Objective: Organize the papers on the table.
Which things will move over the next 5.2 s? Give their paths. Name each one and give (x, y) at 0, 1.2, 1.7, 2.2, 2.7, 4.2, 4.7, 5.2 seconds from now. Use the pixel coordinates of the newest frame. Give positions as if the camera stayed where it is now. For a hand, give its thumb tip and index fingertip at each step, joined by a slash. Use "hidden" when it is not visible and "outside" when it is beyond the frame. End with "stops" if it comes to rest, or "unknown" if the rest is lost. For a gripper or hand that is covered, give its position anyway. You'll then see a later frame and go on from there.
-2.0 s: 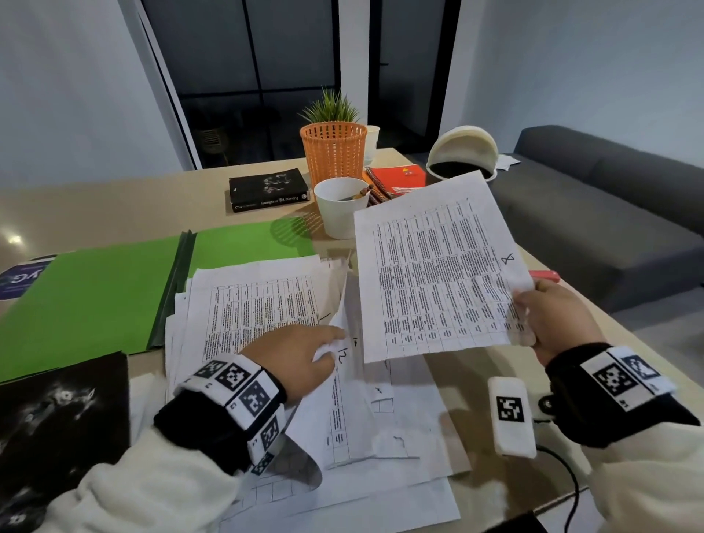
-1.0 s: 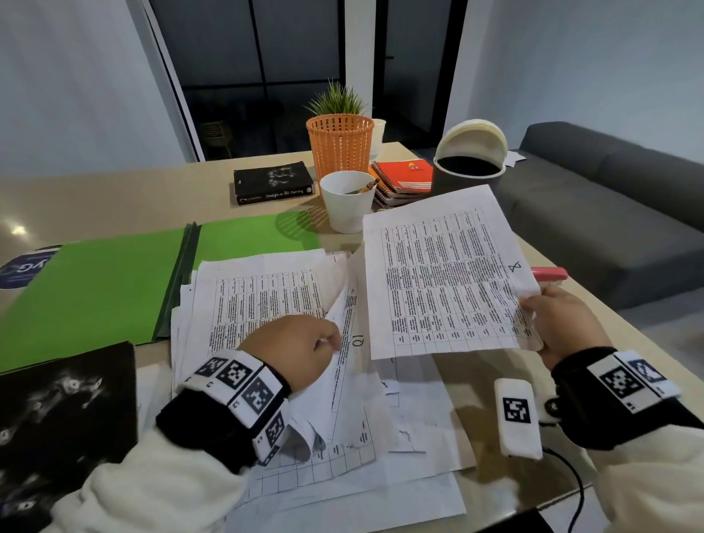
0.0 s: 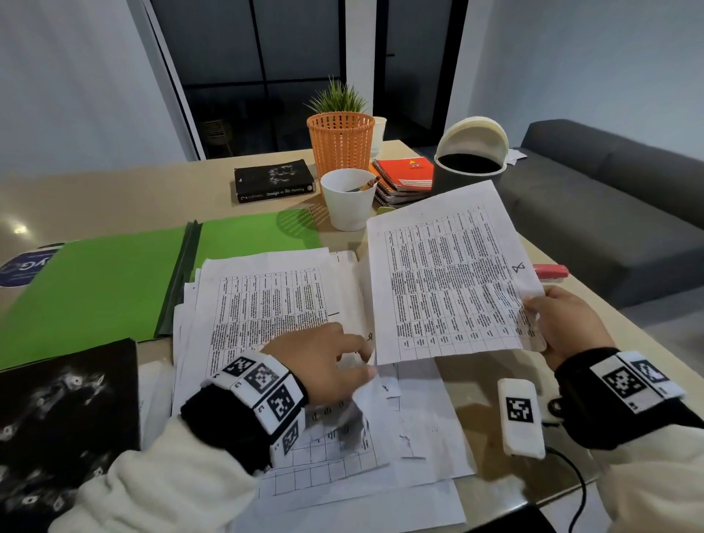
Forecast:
printed sheet marked 8: (449, 276) (442, 300) (443, 279) (450, 287) (401, 315) hidden hidden hidden
left hand: (381, 362)/(374, 354) (354, 345)/(324, 355) (323, 353)/(315, 352) (351, 359)/(354, 375) (309, 296)/(279, 326) (327, 347)/(347, 293) (326, 336)/(365, 308) (343, 317)/(325, 348)
right hand: (531, 303)/(513, 293) (526, 310)/(506, 302) (522, 298)/(500, 286) (526, 307)/(505, 297) (480, 320)/(459, 309) (399, 342)/(387, 328) (383, 371)/(337, 349) (406, 351)/(384, 330)

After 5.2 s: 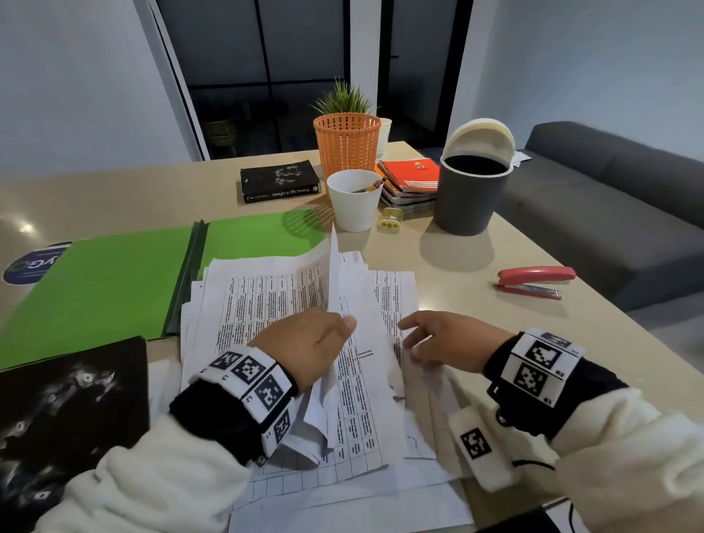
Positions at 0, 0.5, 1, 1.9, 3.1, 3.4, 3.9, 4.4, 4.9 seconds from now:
stack of printed papers: (290, 352) (286, 349) (278, 344) (283, 347) (288, 350) (288, 351) (293, 351) (290, 351) (318, 364)
left hand: (351, 317)/(333, 348) (341, 337)/(367, 325) (355, 320)/(333, 353) (372, 339)/(336, 352) (360, 352)/(364, 328) (378, 378)/(370, 355) (320, 353)/(322, 301) (332, 354)/(315, 336) (403, 372)/(369, 325)
right hand: (413, 352)/(391, 330) (370, 371)/(337, 338) (436, 339)/(422, 322) (388, 339)/(357, 311) (428, 360)/(418, 347) (411, 373)/(402, 366) (366, 343)/(391, 348) (346, 342)/(356, 344) (372, 338)/(374, 360)

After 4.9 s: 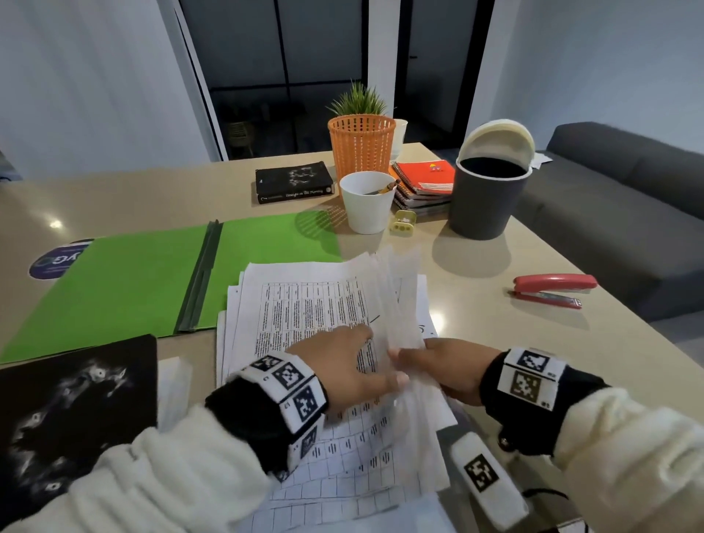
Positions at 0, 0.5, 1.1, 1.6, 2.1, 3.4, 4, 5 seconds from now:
left hand: (411, 380)/(378, 330) (417, 385)/(410, 354) (348, 347)/(366, 343) (416, 390)/(356, 390) (421, 396)/(359, 393) (388, 356)/(362, 384) (368, 355)/(355, 374) (416, 419)/(356, 405)
right hand: (381, 344)/(382, 366) (403, 324)/(383, 348) (397, 348)/(385, 357) (391, 369)/(383, 366) (384, 365)/(375, 368) (392, 352)/(390, 377) (395, 363)/(393, 375) (389, 362)/(386, 369)

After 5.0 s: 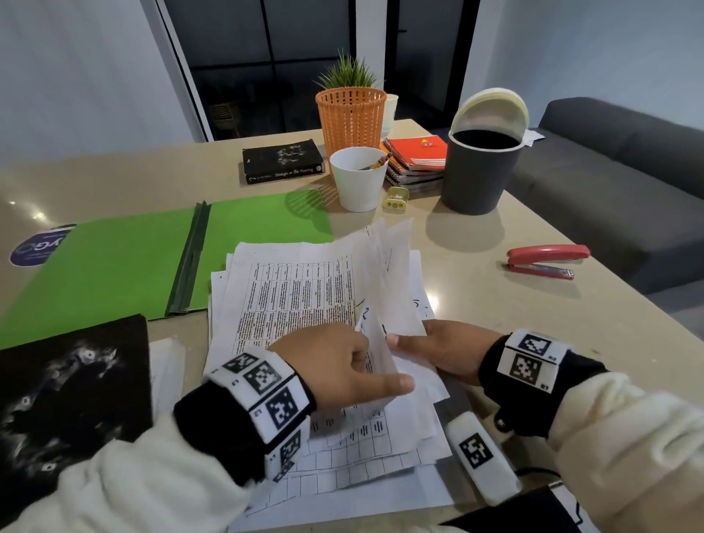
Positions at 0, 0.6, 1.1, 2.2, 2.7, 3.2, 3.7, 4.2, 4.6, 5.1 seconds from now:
left hand: (412, 386)/(351, 377) (320, 337)/(359, 324) (401, 383)/(351, 371) (346, 339)/(363, 303) (397, 338)/(351, 350) (351, 335)/(332, 339) (341, 342)/(378, 291) (343, 342)/(395, 310) (342, 329)/(361, 331) (397, 322)/(366, 354)
right hand: (384, 335)/(381, 343) (380, 350)/(375, 348) (373, 345)/(374, 351) (381, 329)/(380, 347) (381, 333)/(384, 357) (382, 325)/(381, 350) (392, 327)/(389, 348) (389, 333)/(382, 347) (380, 338)/(380, 348) (375, 336)/(371, 348)

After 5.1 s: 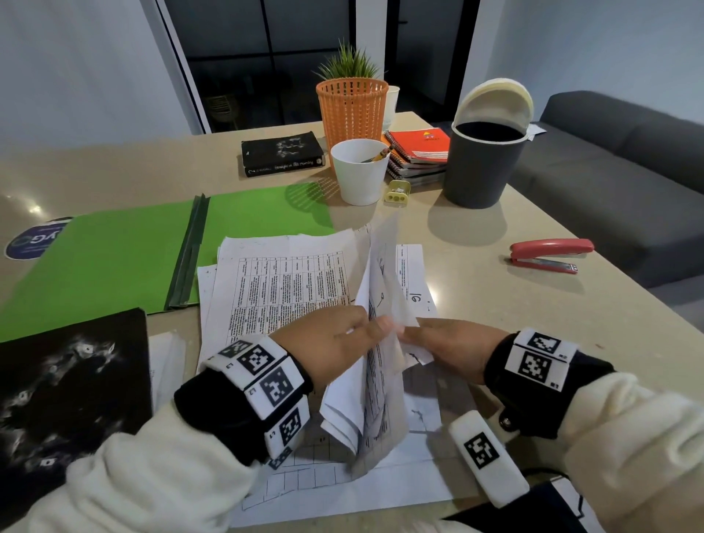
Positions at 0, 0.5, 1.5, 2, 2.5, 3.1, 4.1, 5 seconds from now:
left hand: (401, 316)/(369, 348) (393, 338)/(367, 351) (393, 348)/(371, 334) (359, 325)/(377, 314) (371, 333)/(353, 350) (363, 335)/(382, 347) (399, 358)/(364, 353) (365, 351)/(384, 309)
right hand: (379, 330)/(374, 342) (376, 367)/(365, 343) (385, 364)/(377, 353) (391, 331)/(385, 344) (388, 342)/(384, 348) (382, 362)/(375, 346) (379, 366)/(364, 325) (387, 362)/(374, 333)

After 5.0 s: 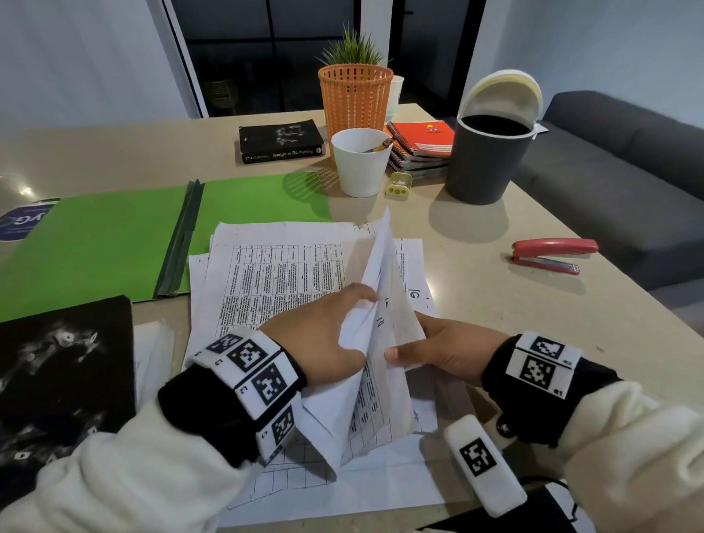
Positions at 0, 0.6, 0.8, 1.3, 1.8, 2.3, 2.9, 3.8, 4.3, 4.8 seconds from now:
left hand: (361, 348)/(382, 305) (363, 339)/(360, 333) (386, 345)/(365, 338) (365, 349)/(387, 320) (407, 366)/(362, 352) (391, 337)/(362, 351) (403, 358)/(356, 352) (374, 335)/(372, 344) (351, 337)/(337, 337) (340, 331)/(359, 334)
right hand: (384, 359)/(371, 329) (389, 371)/(370, 335) (381, 371)/(364, 332) (383, 354)/(373, 341) (369, 340)/(364, 338) (376, 336)/(370, 335) (369, 351)/(358, 342) (376, 337)/(370, 344) (380, 340)/(373, 334) (387, 332)/(376, 297)

